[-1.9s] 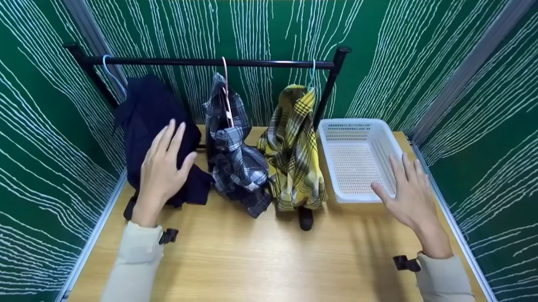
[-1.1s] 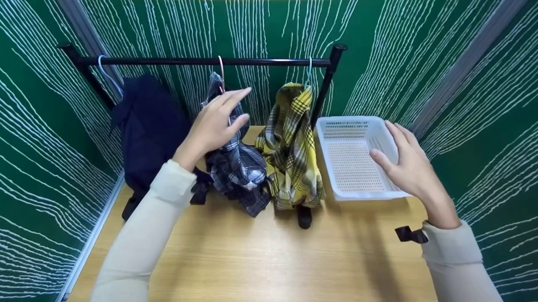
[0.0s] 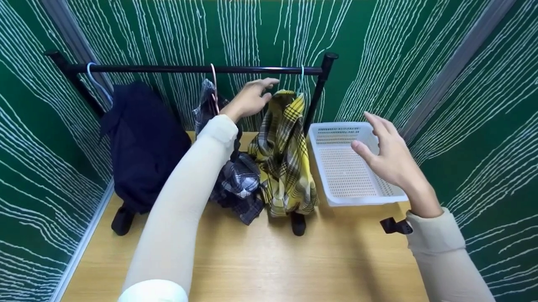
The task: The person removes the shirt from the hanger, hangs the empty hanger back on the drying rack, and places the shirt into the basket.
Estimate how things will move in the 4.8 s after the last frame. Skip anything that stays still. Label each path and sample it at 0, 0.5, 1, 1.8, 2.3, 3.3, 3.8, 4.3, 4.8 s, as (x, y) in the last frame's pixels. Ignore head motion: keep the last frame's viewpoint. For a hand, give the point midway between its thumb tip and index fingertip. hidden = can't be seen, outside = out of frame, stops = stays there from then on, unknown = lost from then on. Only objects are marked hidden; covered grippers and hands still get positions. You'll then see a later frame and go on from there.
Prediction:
yellow plaid shirt: (285, 158) (285, 158) (287, 157) (291, 158) (295, 155) (304, 149) (314, 147) (315, 152) (313, 161)
turquoise wire hanger: (299, 101) (299, 101) (298, 103) (294, 105) (294, 105) (307, 100) (325, 103) (320, 114) (319, 129)
left hand: (287, 85) (292, 86) (293, 97) (289, 103) (286, 101) (295, 91) (311, 91) (303, 107) (301, 126)
right hand: (369, 126) (363, 135) (361, 141) (358, 143) (358, 143) (370, 139) (383, 128) (368, 137) (366, 143)

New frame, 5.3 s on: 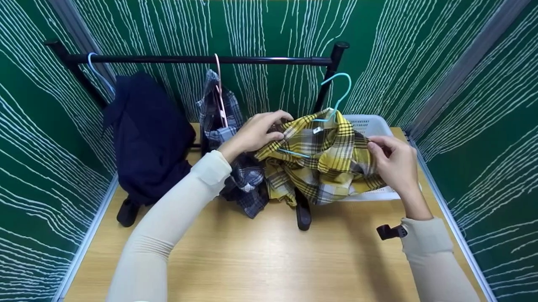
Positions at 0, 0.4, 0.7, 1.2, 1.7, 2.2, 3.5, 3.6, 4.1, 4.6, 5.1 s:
turquoise wire hanger: (330, 126) (331, 126) (331, 128) (328, 130) (325, 129) (323, 130) (314, 129) stops
left hand: (300, 127) (299, 126) (307, 125) (319, 119) (329, 115) (333, 112) (323, 112) (323, 112) (323, 110) (324, 112) (325, 116)
right hand: (380, 140) (378, 141) (374, 144) (370, 143) (368, 141) (367, 141) (381, 155) (383, 155) (385, 144) (358, 147) (376, 151)

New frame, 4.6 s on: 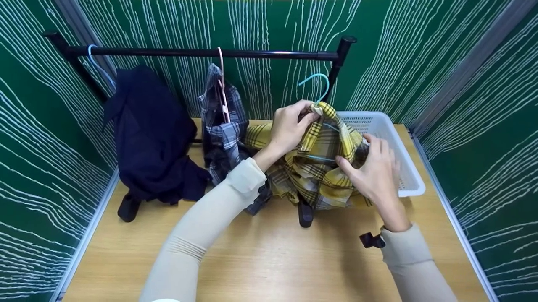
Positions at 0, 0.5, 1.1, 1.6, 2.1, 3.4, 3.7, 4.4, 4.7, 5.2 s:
yellow plaid shirt: (320, 161) (326, 162) (331, 163) (331, 163) (331, 164) (332, 158) (329, 156) (323, 158) (317, 162) (315, 168)
turquoise wire hanger: (319, 127) (319, 129) (322, 131) (322, 131) (320, 130) (316, 122) (312, 118) (309, 116) (313, 114) (317, 124)
left hand: (328, 109) (330, 113) (334, 114) (332, 115) (329, 116) (326, 106) (321, 104) (318, 102) (322, 102) (327, 112)
right hand: (362, 145) (381, 148) (395, 151) (399, 150) (399, 153) unknown

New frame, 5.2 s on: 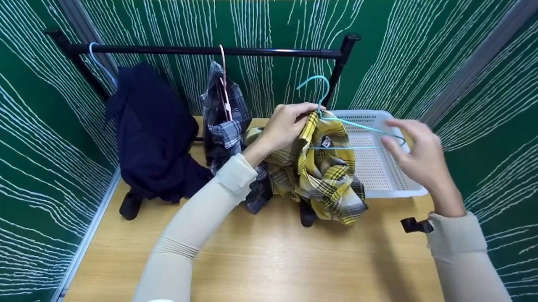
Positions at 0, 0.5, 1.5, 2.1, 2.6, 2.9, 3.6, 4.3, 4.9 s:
yellow plaid shirt: (318, 167) (316, 170) (316, 173) (314, 174) (312, 176) (311, 176) (309, 177) (306, 180) (303, 178)
turquoise wire hanger: (320, 122) (320, 131) (333, 132) (343, 130) (350, 129) (354, 129) (360, 129) (362, 123) (362, 120)
left hand: (330, 110) (328, 116) (323, 120) (320, 121) (312, 124) (306, 126) (292, 132) (285, 145) (283, 97)
right hand: (394, 127) (377, 139) (392, 142) (403, 142) (410, 143) (414, 142) (422, 142) stops

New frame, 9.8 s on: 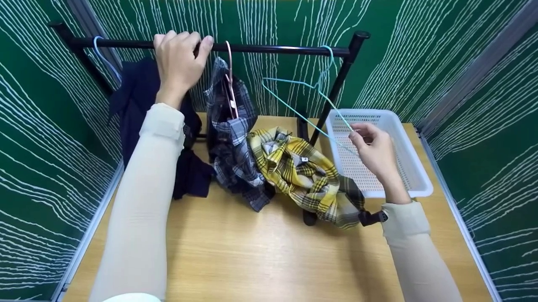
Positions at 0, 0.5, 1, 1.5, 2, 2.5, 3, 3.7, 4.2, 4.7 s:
yellow plaid shirt: (305, 175) (305, 175) (305, 175) (305, 175) (305, 175) (305, 175) (303, 174) (300, 170) stops
left hand: (214, 44) (215, 45) (215, 44) (220, 34) (287, 110) (302, 138) (305, 152) (306, 162) stops
right hand: (361, 129) (370, 131) (374, 142) (380, 153) (375, 163) (360, 174) (346, 185) (327, 184) (322, 178) (318, 174)

